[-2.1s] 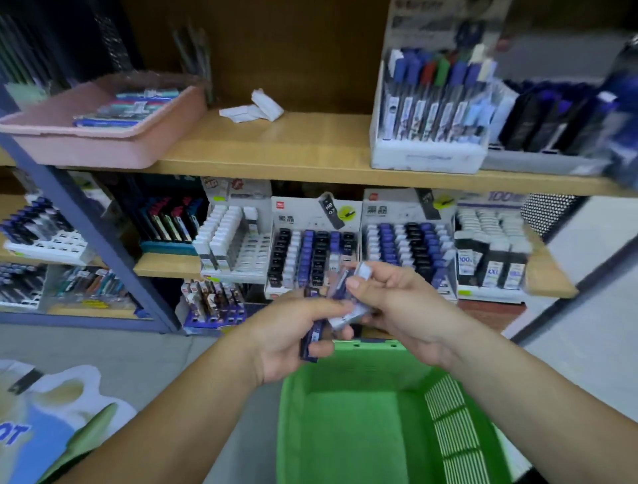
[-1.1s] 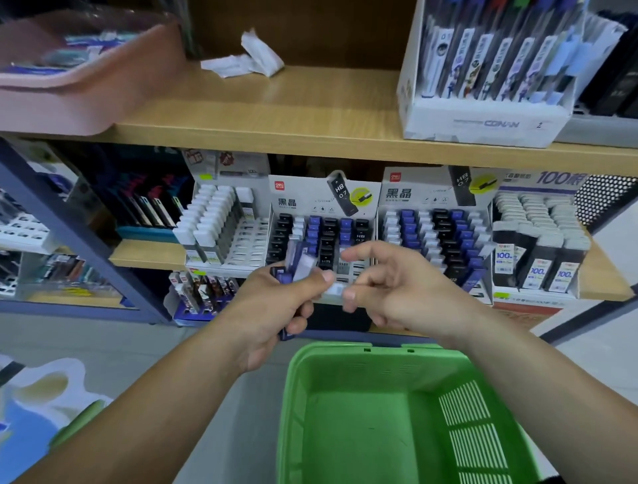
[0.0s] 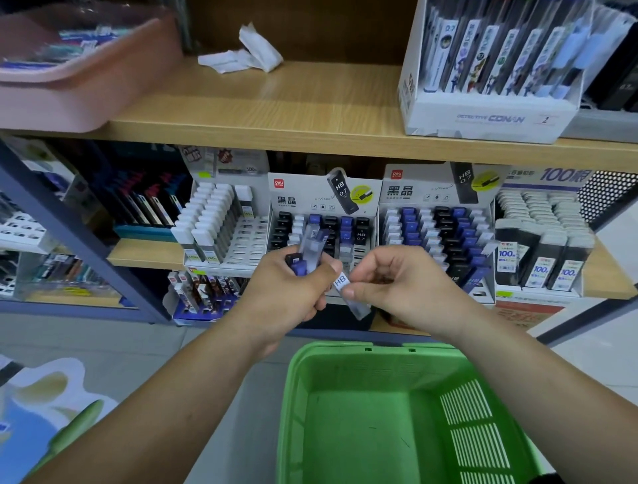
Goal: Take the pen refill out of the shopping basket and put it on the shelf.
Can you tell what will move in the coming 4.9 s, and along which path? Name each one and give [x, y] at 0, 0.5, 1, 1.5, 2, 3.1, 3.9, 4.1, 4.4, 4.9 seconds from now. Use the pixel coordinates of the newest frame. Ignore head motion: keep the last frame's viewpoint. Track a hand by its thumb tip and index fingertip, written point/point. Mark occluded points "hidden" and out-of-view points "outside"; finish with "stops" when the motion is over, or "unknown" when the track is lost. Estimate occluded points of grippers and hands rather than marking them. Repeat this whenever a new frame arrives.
clear white lead refill case: [351, 295] [345, 259] [343, 270] [344, 264] [346, 256] hidden hidden hidden hidden hidden
clear white lead refill case: [310, 245] [299, 264] [292, 263] [323, 290] [340, 274] [346, 272] [343, 277] [343, 278] [343, 278] hidden
purple lead refill case: [316, 250] [319, 270] [309, 265] [338, 297] [318, 253] [304, 266] [311, 272] [320, 271] [338, 265] [343, 255]
black lead refill case: [292, 261] [278, 301] [268, 303] hidden hidden [276, 303] [273, 302] hidden hidden hidden
purple lead refill case: [300, 268] [285, 280] [275, 279] [304, 297] [288, 269] [281, 280] [279, 283] [289, 281] [303, 278] [309, 267]
clear white lead refill case: hidden hidden hidden hidden hidden [286, 266] [283, 269] [293, 268] [311, 264] [315, 251]
left hand: [333, 264]/[332, 273] [324, 287]/[321, 286] [317, 284]/[315, 283] [335, 318]/[331, 310] [331, 258]/[329, 277] [308, 296]/[311, 292] [306, 289]/[301, 282] [317, 289]/[311, 283] [331, 275]/[328, 272] [336, 262]/[335, 261]
right hand: [347, 293]/[355, 286] [357, 255]/[357, 251] [343, 266]/[341, 263] [330, 269]/[331, 267] [343, 290]/[350, 275] [352, 264]/[346, 258] [350, 273]/[353, 270] [348, 252]/[355, 251] [355, 261]/[350, 242] [358, 251]/[359, 232]

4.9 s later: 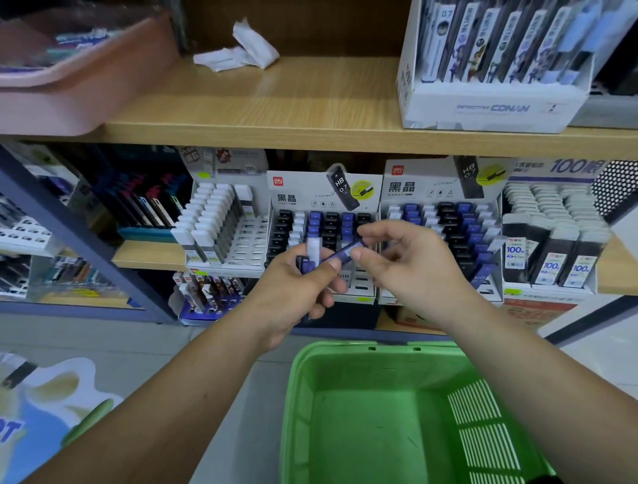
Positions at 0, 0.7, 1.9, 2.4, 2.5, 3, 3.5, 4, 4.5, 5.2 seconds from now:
purple lead refill case: [343, 254] [362, 258] [396, 252] [376, 278] [379, 272] [411, 247] [445, 239] [467, 266] [433, 268] [431, 255]
black lead refill case: hidden [305, 287] [332, 286] [341, 296] [347, 297] [360, 265] [383, 257] [421, 263] [379, 231] [374, 237]
purple lead refill case: [308, 266] [318, 285] [337, 291] [323, 276] [320, 273] [306, 258] [329, 257] [341, 229] [348, 216] [363, 225]
clear white lead refill case: [314, 250] [323, 253] [347, 280] [332, 263] [329, 259] [313, 241] [335, 239] [347, 207] [361, 205] [371, 219]
left hand: [336, 261]/[335, 260] [325, 228]/[355, 256] [369, 305]/[357, 289] [376, 318]/[368, 293] [375, 325]/[361, 303] [339, 251]/[330, 274] [359, 252]/[351, 275] [375, 229]/[381, 245] [359, 219]/[351, 231] [360, 227]/[362, 235]
right hand: [358, 250]/[359, 230] [364, 269]/[355, 245] [354, 269]/[359, 260] [346, 299]/[339, 287] [350, 305]/[350, 291] [372, 260]/[389, 258] [401, 252]/[393, 237] [420, 264]/[414, 285] [419, 276]/[414, 272] [429, 249]/[423, 247]

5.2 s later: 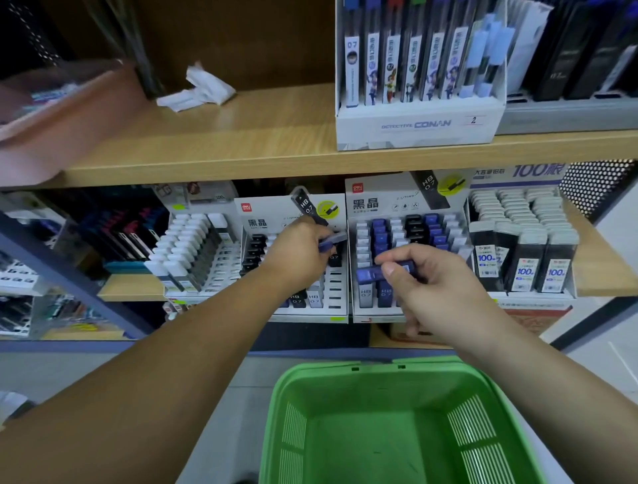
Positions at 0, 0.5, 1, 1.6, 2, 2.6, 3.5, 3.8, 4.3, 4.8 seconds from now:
purple lead refill case: [384, 271] [374, 258] [321, 251] [315, 255] [332, 265] [331, 265] [330, 265] [330, 265] hidden hidden
purple lead refill case: [329, 245] [303, 228] [283, 243] [294, 230] [324, 245] [332, 255] [310, 242] [312, 235] [332, 265] [334, 267]
clear white lead refill case: [336, 237] [312, 216] [275, 233] [296, 219] [328, 238] [336, 250] [344, 229] [347, 234] [372, 251] [358, 263]
left hand: [329, 246]/[326, 255] [315, 228]/[305, 246] [298, 251]/[293, 256] [314, 241]/[297, 243] [332, 256]/[325, 257] [333, 263]/[333, 268] [305, 247]/[317, 247] [317, 245]/[311, 233] [333, 259]/[335, 254] [330, 260]/[334, 254]
right hand: [385, 265]/[377, 263] [379, 258]/[377, 251] [339, 248]/[345, 239] [351, 262]/[347, 263] [377, 258]/[370, 261] [354, 257]/[349, 235] [358, 243]/[353, 235] [358, 244]/[356, 247] [371, 256]/[383, 246] [367, 254]/[370, 243]

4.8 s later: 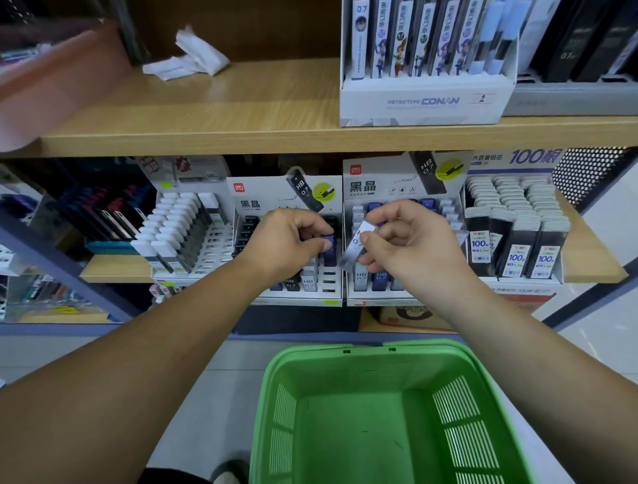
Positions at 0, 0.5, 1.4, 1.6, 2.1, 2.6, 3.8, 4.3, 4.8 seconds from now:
clear white lead refill case: [356, 245] [332, 250] [329, 264] [330, 258] stops
large black and white 100-lead case: [480, 244] [480, 244] [480, 244] [480, 244] [480, 244] [480, 244] [480, 244] [480, 244] [500, 246]
left hand: [326, 243]/[330, 237] [309, 241]/[323, 234] [278, 257]/[280, 233] [281, 256]/[282, 233] [324, 311]/[315, 321] [322, 312]/[313, 307] [391, 315]/[389, 294] [470, 307]/[468, 291] [473, 295]/[477, 285]
right hand: [365, 236]/[369, 225] [336, 250]/[341, 243] [325, 260]/[332, 253] [334, 261]/[339, 234] [356, 331]/[364, 305] [379, 321]/[382, 289] [467, 301]/[469, 310] [510, 242]/[502, 200] [506, 228]/[502, 211]

